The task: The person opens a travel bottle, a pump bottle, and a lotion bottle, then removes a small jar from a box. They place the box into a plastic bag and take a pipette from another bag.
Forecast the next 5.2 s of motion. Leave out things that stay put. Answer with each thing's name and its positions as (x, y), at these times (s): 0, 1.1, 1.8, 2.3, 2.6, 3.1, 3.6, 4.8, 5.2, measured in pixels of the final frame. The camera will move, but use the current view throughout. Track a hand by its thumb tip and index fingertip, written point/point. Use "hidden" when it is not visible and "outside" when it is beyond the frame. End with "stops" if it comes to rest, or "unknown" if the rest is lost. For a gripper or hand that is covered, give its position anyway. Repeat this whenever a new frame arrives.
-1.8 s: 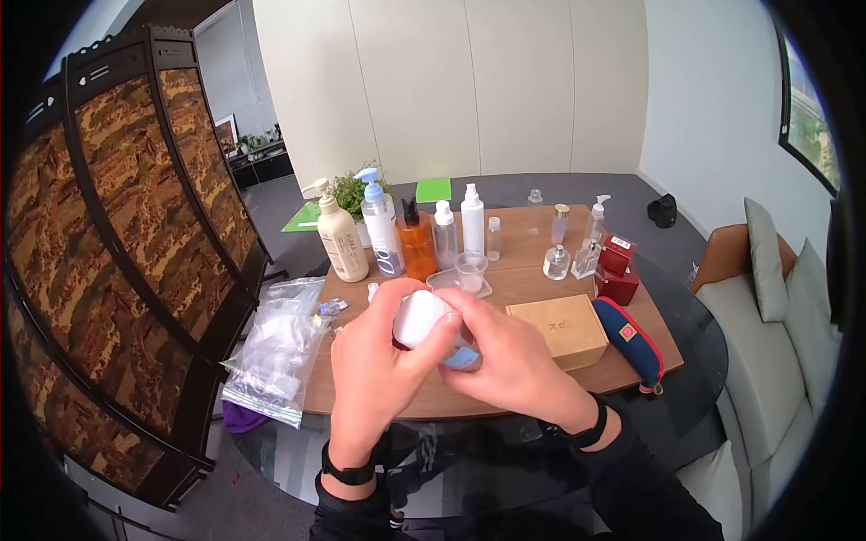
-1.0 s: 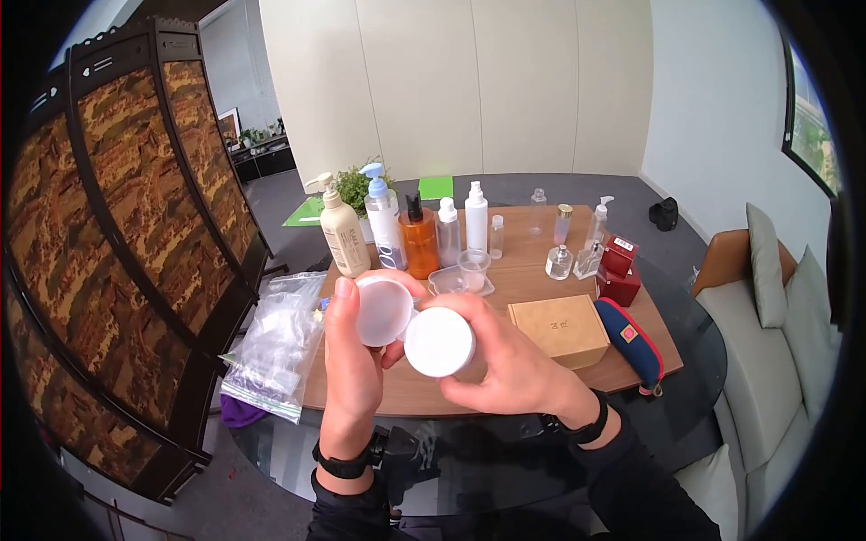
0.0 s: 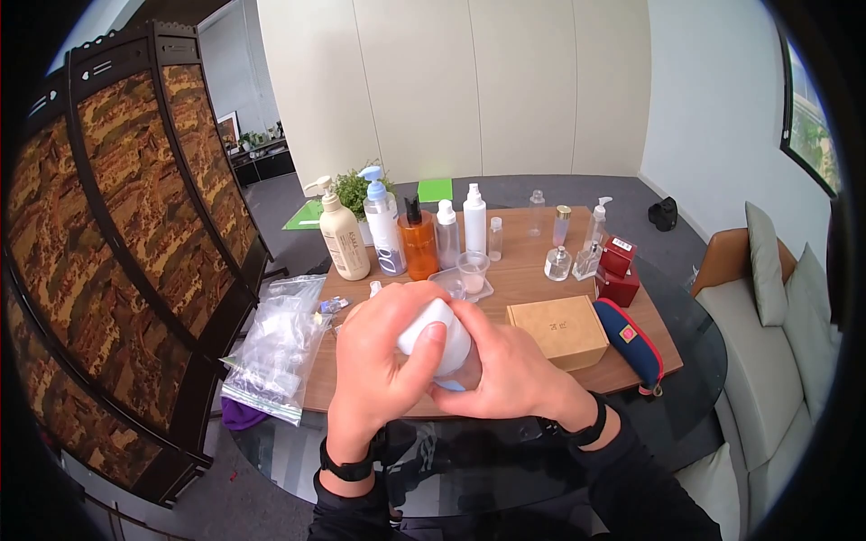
clear bottle with blue label: (460, 371) (469, 368) (487, 352) (481, 346) (491, 316) (480, 340) (480, 342) (478, 334) (479, 333)
white flip-lid pump cap: (434, 337) (447, 336) (463, 315) (454, 310) (476, 281) (458, 303) (455, 306) (379, 278) (382, 279)
left hand: (441, 328)/(439, 297) (459, 329)/(468, 285) (469, 348)/(465, 277) (483, 327)/(447, 260) (443, 323)/(420, 263) (453, 331)/(431, 270) (464, 333)/(438, 272) (360, 290)/(344, 245) (366, 291)/(350, 247)
right hand: (433, 391)/(439, 302) (447, 381)/(450, 276) (467, 384)/(466, 251) (448, 362)/(477, 246) (464, 334)/(499, 225) (453, 358)/(473, 246) (451, 361)/(470, 249) (455, 360)/(461, 255) (455, 359)/(455, 266)

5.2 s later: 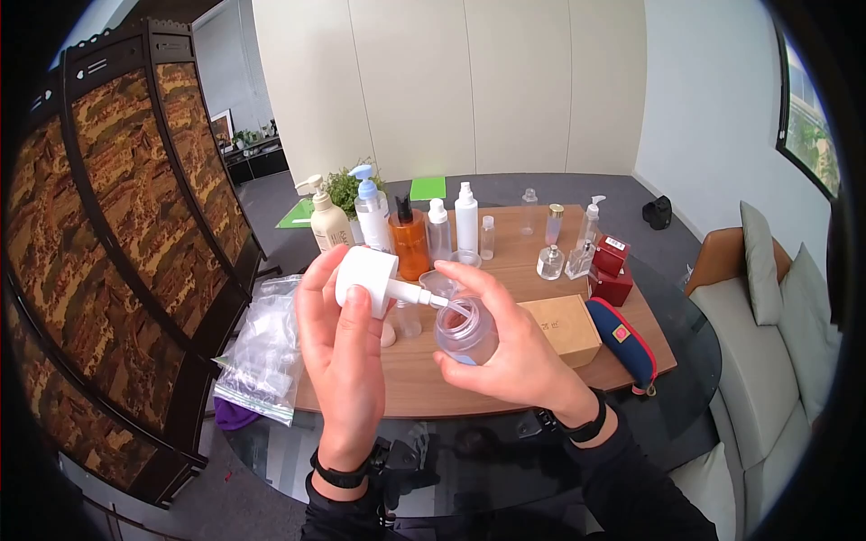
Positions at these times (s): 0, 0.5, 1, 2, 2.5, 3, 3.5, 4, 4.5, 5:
clear bottle with blue label: (467, 334) (472, 338) (471, 342) (463, 357) (464, 357) (460, 363) (458, 366) (456, 368) (463, 364) (466, 362)
white flip-lid pump cap: (368, 280) (444, 303) (441, 310) (441, 320) (442, 323) (438, 328) (430, 333) (427, 333) (436, 326) (437, 325)
left hand: (352, 292)/(336, 247) (457, 331)/(427, 267) (463, 336)/(430, 282) (442, 336)/(444, 276) (420, 331)/(446, 293) (432, 330)/(431, 279) (433, 335)/(434, 283) (441, 338)/(431, 275) (446, 343)/(416, 255) (457, 340)/(413, 259)
right hand: (443, 361)/(443, 267) (445, 357)/(463, 244) (443, 362)/(461, 247) (443, 389)/(437, 266) (442, 387)/(439, 264) (437, 389)/(438, 267) (432, 395)/(432, 273) (430, 394)/(433, 277) (434, 389)/(440, 264) (434, 389)/(442, 261)

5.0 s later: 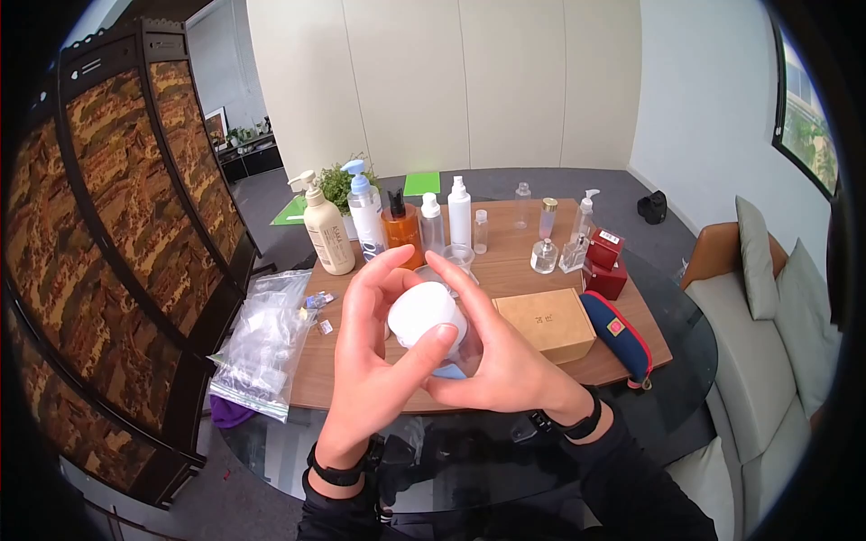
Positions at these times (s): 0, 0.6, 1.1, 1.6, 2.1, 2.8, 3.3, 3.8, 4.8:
clear bottle with blue label: (457, 356) (459, 358) (457, 361) (457, 359) (461, 362) (492, 318) (490, 317) (525, 312) (490, 352)
white flip-lid pump cap: (428, 318) (427, 320) (426, 324) (427, 322) (435, 322) (491, 254) (490, 251) (522, 245) (454, 327)
left hand: (447, 333)/(403, 252) (454, 338)/(411, 257) (451, 342)/(414, 254) (451, 339)/(395, 243) (446, 344)/(410, 253) (480, 363)/(453, 259) (488, 376)/(449, 259) (490, 366)/(455, 267) (471, 365)/(420, 298)
right hand: (426, 383)/(432, 254) (426, 387)/(433, 256) (425, 388)/(431, 259) (425, 383)/(431, 256) (438, 395)/(419, 269) (517, 260)/(466, 238) (526, 248)/(461, 261) (554, 254)/(489, 233) (447, 390)/(432, 309)

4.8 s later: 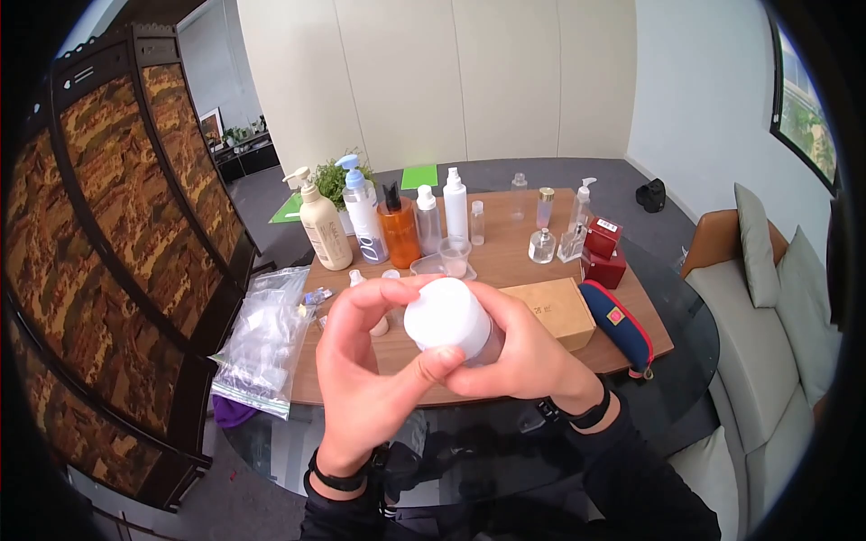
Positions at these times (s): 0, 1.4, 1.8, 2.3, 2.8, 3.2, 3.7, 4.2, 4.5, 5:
clear bottle with blue label: (484, 344) (481, 327) (479, 335) (475, 328) (471, 324) (474, 329) (478, 338) (480, 346) (481, 358) (469, 337)
white flip-lid pump cap: (447, 319) (455, 291) (447, 300) (420, 298) (379, 291) (425, 307) (439, 311) (438, 318) (438, 322) (431, 311)
left hand: (464, 357)/(410, 291) (428, 336)/(396, 270) (448, 346)/(411, 266) (442, 339)/(385, 254) (390, 321)/(338, 244) (448, 351)/(396, 262) (462, 355)/(419, 269) (456, 363)/(420, 269) (446, 366)/(425, 270) (464, 344)/(403, 286)
right hand: (441, 383)/(424, 302) (434, 352)/(446, 243) (432, 365)/(439, 246) (428, 363)/(440, 242) (432, 361)/(439, 247) (429, 365)/(434, 251) (428, 368)/(433, 254) (434, 387)/(428, 260) (448, 387)/(422, 266) (426, 368)/(436, 245)

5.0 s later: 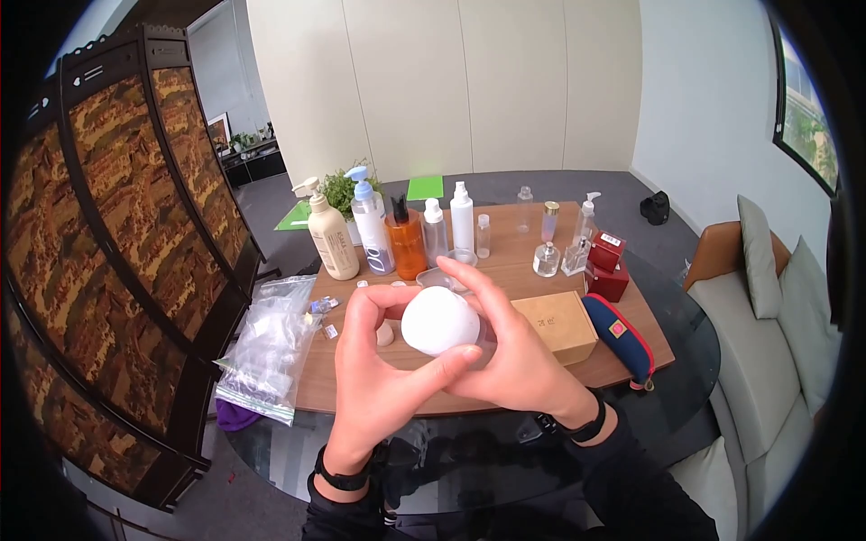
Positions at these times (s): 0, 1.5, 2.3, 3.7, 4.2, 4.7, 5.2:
white flip-lid pump cap: (440, 322) (437, 328) (444, 330) (443, 333) (438, 342) (440, 329) (452, 327)
left hand: (471, 354)/(414, 298) (471, 349)/(426, 300) (453, 364)/(434, 272) (454, 359)/(457, 300) (438, 362)/(437, 286) (448, 357)/(430, 275) (448, 365)/(417, 268)
right hand: (434, 377)/(446, 259) (434, 368)/(457, 253) (440, 377)/(458, 249) (435, 376)/(453, 253) (431, 385)/(449, 258) (431, 374)/(454, 250) (437, 373)/(464, 244)

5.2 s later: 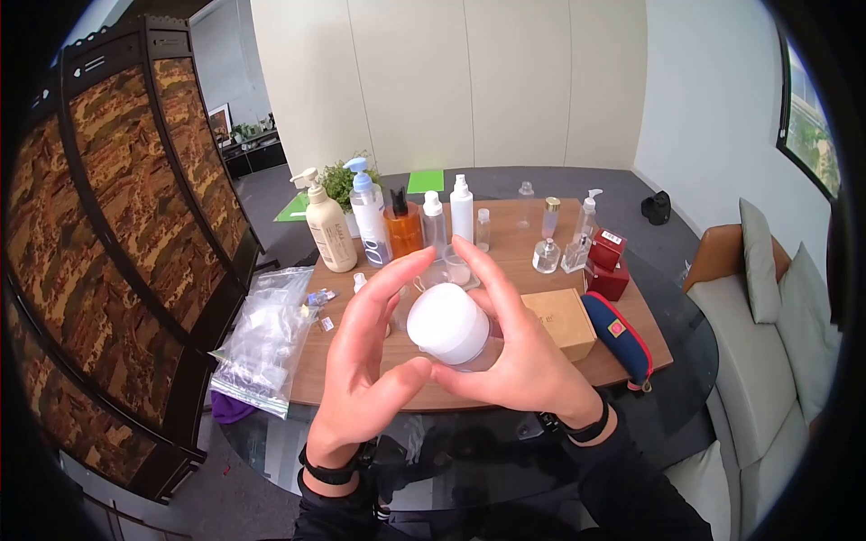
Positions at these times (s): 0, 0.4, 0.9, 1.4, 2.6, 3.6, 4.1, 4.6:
clear bottle with blue label: (478, 352) (477, 358) (483, 378) (494, 363) (516, 425) (525, 371) (532, 375) (525, 382)
white flip-lid pump cap: (448, 323) (444, 333) (441, 360) (456, 326) (490, 416) (489, 352) (500, 357) (485, 370)
left hand: (443, 362)/(413, 262) (452, 373)/(416, 265) (463, 404)/(440, 294) (446, 358)/(436, 283) (484, 442)/(524, 394) (515, 414)/(476, 317) (473, 407)/(503, 345) (501, 410)/(496, 328)
right hand: (432, 370)/(462, 238) (433, 382)/(454, 246) (441, 419)/(422, 277) (448, 391)/(451, 256) (499, 459)/(460, 415) (474, 393)/(482, 285) (483, 397)/(494, 279) (480, 410)/(484, 286)

